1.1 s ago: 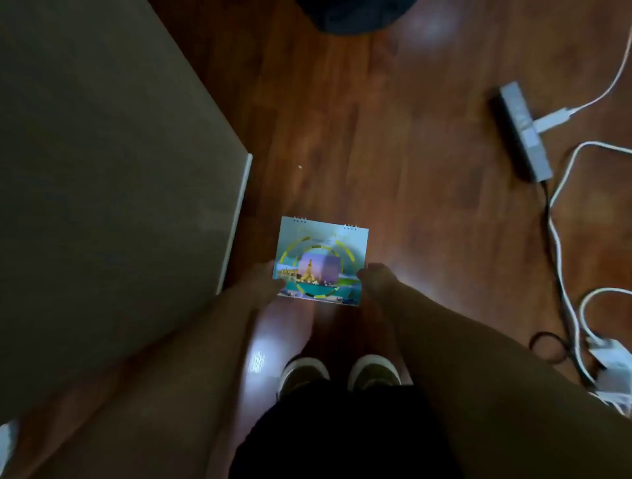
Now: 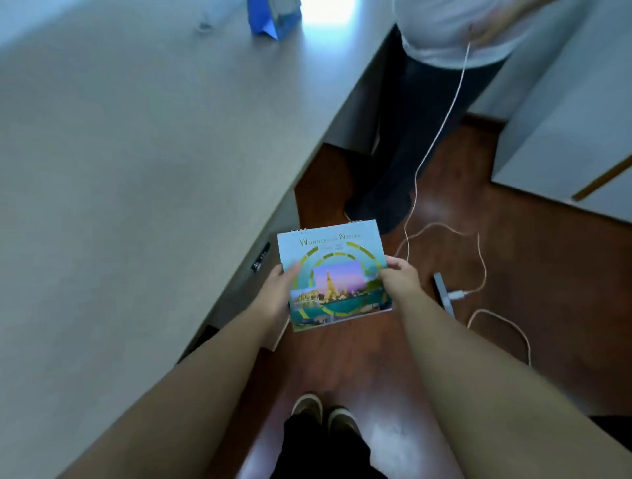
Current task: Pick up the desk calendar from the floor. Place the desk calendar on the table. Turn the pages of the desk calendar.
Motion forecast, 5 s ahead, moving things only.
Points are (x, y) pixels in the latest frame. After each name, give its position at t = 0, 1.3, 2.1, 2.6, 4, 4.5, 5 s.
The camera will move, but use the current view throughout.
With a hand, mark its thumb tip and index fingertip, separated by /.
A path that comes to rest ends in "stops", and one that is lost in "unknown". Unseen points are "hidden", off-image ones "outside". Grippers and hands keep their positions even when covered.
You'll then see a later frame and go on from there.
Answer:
spiral-bound desk calendar: (336, 275) outside outside outside outside outside outside
left hand: (301, 266)/(308, 268) outside outside outside outside outside outside
right hand: (377, 280)/(375, 263) outside outside outside outside outside outside

